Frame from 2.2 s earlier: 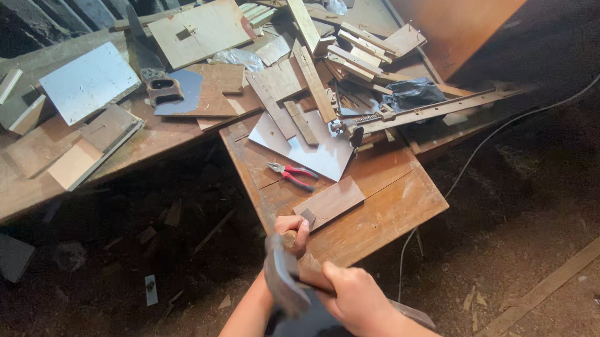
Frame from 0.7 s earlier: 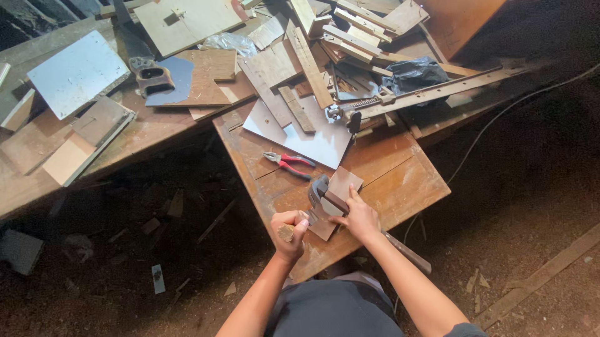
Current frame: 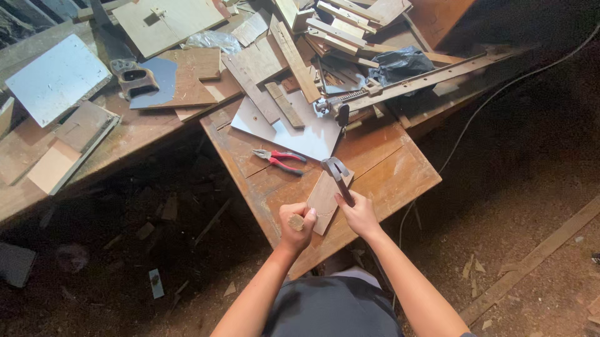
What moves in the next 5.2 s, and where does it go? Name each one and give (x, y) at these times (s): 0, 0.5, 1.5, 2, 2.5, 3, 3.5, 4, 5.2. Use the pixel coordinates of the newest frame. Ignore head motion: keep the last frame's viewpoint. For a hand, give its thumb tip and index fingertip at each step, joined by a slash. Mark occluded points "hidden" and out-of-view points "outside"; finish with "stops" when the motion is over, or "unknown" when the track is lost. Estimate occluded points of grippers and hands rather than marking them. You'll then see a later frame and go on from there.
claw hammer with wooden handle: (337, 175) (334, 179) (357, 190) (363, 189) (363, 187) (332, 224) (286, 265) (280, 271) (288, 266)
left hand: (313, 212)/(306, 225) (306, 213)/(297, 226) (311, 215)/(302, 226) (312, 214)/(303, 222) (313, 216)/(303, 223) (304, 214)/(293, 227) (307, 215)/(300, 225) (308, 217)/(299, 227) (310, 223)/(300, 234)
right hand: (336, 195)/(341, 204) (332, 201)/(334, 201) (344, 203)/(351, 215) (348, 202)/(353, 212) (347, 200)/(353, 211) (334, 232)/(345, 226) (299, 274)/(306, 263) (297, 277)/(301, 265) (298, 269)/(304, 259)

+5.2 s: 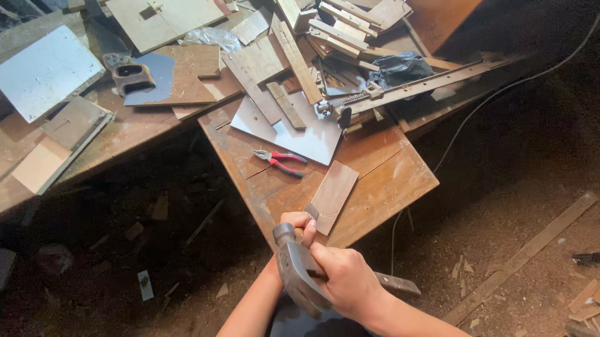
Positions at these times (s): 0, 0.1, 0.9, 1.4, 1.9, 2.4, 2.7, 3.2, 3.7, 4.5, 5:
claw hammer with wooden handle: (299, 267) (304, 281) (295, 263) (280, 261) (270, 255) (317, 181) (316, 187) (327, 193) (334, 188) (274, 274) (287, 255)
chisel with wooden handle: (302, 227) (302, 233) (285, 217) (279, 214) (283, 225) (251, 213) (258, 221) (278, 229) (291, 223) (295, 226) (299, 221)
small rectangular wooden board: (333, 198) (333, 198) (333, 198) (333, 198) (333, 198) (314, 193) (318, 192) (327, 194) (334, 191) stops
left hand: (315, 223)/(305, 234) (317, 224)/(306, 235) (300, 218)/(286, 222) (292, 211)/(282, 218) (296, 224)/(285, 230) (256, 206)/(256, 216) (264, 212)/(262, 224) (288, 222)/(281, 232) (303, 216)/(293, 223) (310, 212)/(302, 223) (307, 213)/(304, 215)
right hand: (309, 270)/(315, 260) (313, 286)/(316, 270) (305, 275)/(312, 258) (292, 270)/(304, 259) (291, 266)/(288, 240) (307, 192)/(315, 188) (305, 203)/(331, 184) (323, 212)/(333, 183) (327, 195)/(334, 193) (295, 287)/(301, 273) (299, 277)/(310, 264)

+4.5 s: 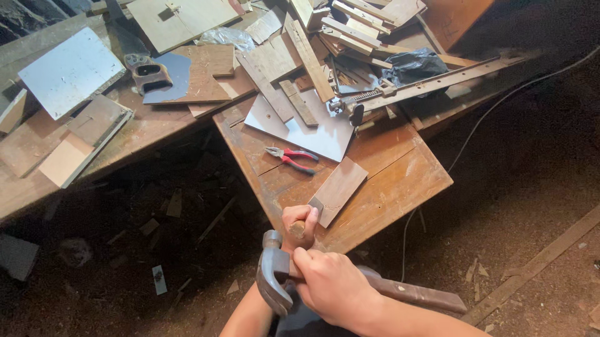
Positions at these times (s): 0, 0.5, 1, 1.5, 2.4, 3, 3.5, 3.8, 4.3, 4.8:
claw hammer with wooden handle: (280, 269) (293, 250) (291, 252) (287, 265) (296, 264) (299, 251) (339, 204) (403, 179) (374, 185) (370, 190)
chisel with wooden handle: (303, 223) (306, 218) (305, 218) (303, 223) (300, 207) (309, 207) (318, 184) (322, 183) (308, 199) (327, 197)
left hand: (318, 209)/(309, 220) (314, 210)/(311, 212) (311, 216)/(309, 215) (314, 211)/(308, 223) (312, 201)/(303, 210) (323, 200)/(314, 209) (340, 195)/(334, 183) (343, 191)/(334, 174) (325, 189)/(317, 202) (343, 196)/(330, 203)
right hand: (300, 283)/(306, 269) (305, 273)/(315, 260) (302, 275)/(311, 257) (303, 278)/(309, 260) (306, 277)/(313, 260) (306, 266)/(320, 252) (337, 216)/(340, 212) (388, 188)/(388, 195) (366, 198)/(368, 205) (361, 205)/(367, 213)

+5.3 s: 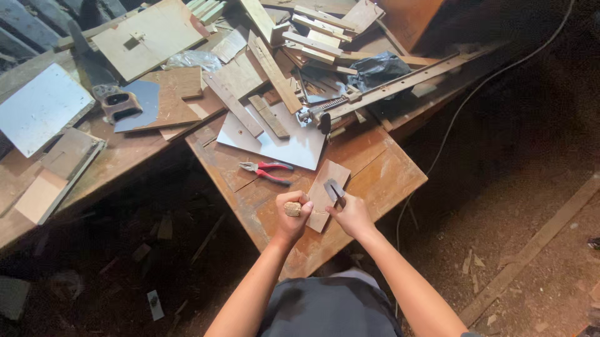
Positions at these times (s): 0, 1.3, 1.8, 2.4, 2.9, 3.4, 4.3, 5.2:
claw hammer with wooden handle: (335, 192) (323, 197) (321, 169) (332, 176) (339, 173) (336, 192) (264, 261) (263, 260)
chisel with wooden handle: (295, 208) (288, 205) (290, 208) (287, 208) (298, 210) (296, 213) (281, 219) (280, 220)
left hand: (311, 203)/(302, 211) (301, 200)/(292, 206) (306, 201)/(295, 208) (305, 203)/(292, 209) (315, 204)/(302, 211) (311, 201)/(300, 214) (297, 206)/(284, 218) (296, 208)/(282, 219)
right hand: (327, 207)/(338, 201) (317, 207)/(319, 200) (318, 202)/(316, 191) (331, 199)/(331, 193) (341, 195)/(347, 200) (342, 210)/(345, 208) (283, 280)/(297, 272) (278, 277)/(293, 271)

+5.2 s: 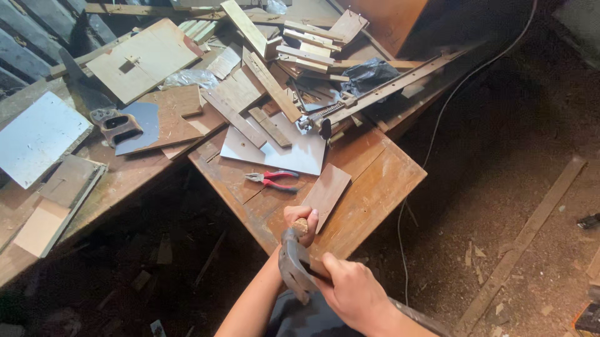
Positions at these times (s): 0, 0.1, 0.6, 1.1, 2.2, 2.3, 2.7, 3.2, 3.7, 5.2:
claw hammer with wooden handle: (297, 263) (303, 284) (303, 261) (296, 260) (301, 252) (307, 237) (332, 197) (327, 202) stops
chisel with wooden handle: (302, 224) (300, 225) (302, 224) (300, 222) (288, 211) (282, 208) (294, 216) (270, 213) (270, 202) (299, 200)
left hand: (316, 211)/(304, 223) (315, 212)/(304, 224) (316, 211)/(307, 223) (313, 210)/(305, 223) (299, 201)/(291, 214) (296, 198)/(289, 212) (310, 205)/(301, 216) (273, 200)/(272, 212) (272, 193)/(271, 205) (317, 200)/(305, 203)
right hand: (315, 279)/(329, 271) (314, 287)/(327, 275) (317, 275)/(327, 259) (318, 278)/(329, 265) (311, 262)/(327, 249) (315, 249)/(330, 243) (334, 210)/(339, 213) (332, 214)/(336, 218) (331, 217)/(336, 221) (332, 219)/(338, 225)

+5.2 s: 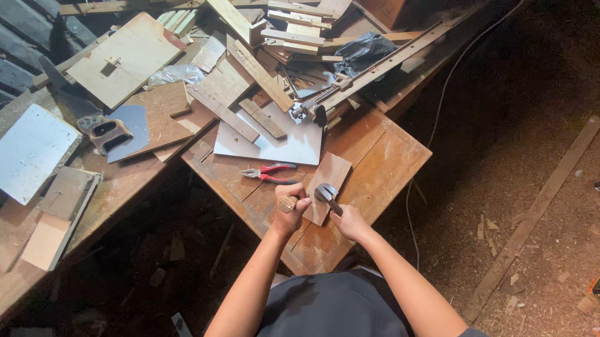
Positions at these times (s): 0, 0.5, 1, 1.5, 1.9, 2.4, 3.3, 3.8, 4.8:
claw hammer with wooden handle: (328, 196) (327, 195) (323, 194) (324, 195) (326, 194) (325, 195) (328, 196) (328, 199) (348, 160)
chisel with wooden handle: (291, 201) (292, 203) (293, 203) (293, 201) (303, 192) (301, 187) (309, 184) (309, 183) (316, 179)
left hand: (309, 200)/(298, 203) (311, 200)/(300, 205) (312, 199)/(301, 203) (310, 193)/(302, 201) (319, 182)/(311, 194) (315, 172)/(309, 189) (324, 171)/(313, 187) (324, 169)/(313, 187) (330, 169)/(320, 183)
right hand: (332, 213)/(338, 218) (330, 212)/(336, 219) (327, 213)/(331, 215) (327, 213)/(331, 215) (328, 212)/(332, 215) (328, 212)/(332, 215) (328, 213)/(332, 217) (329, 213)/(333, 217) (347, 180)/(347, 179)

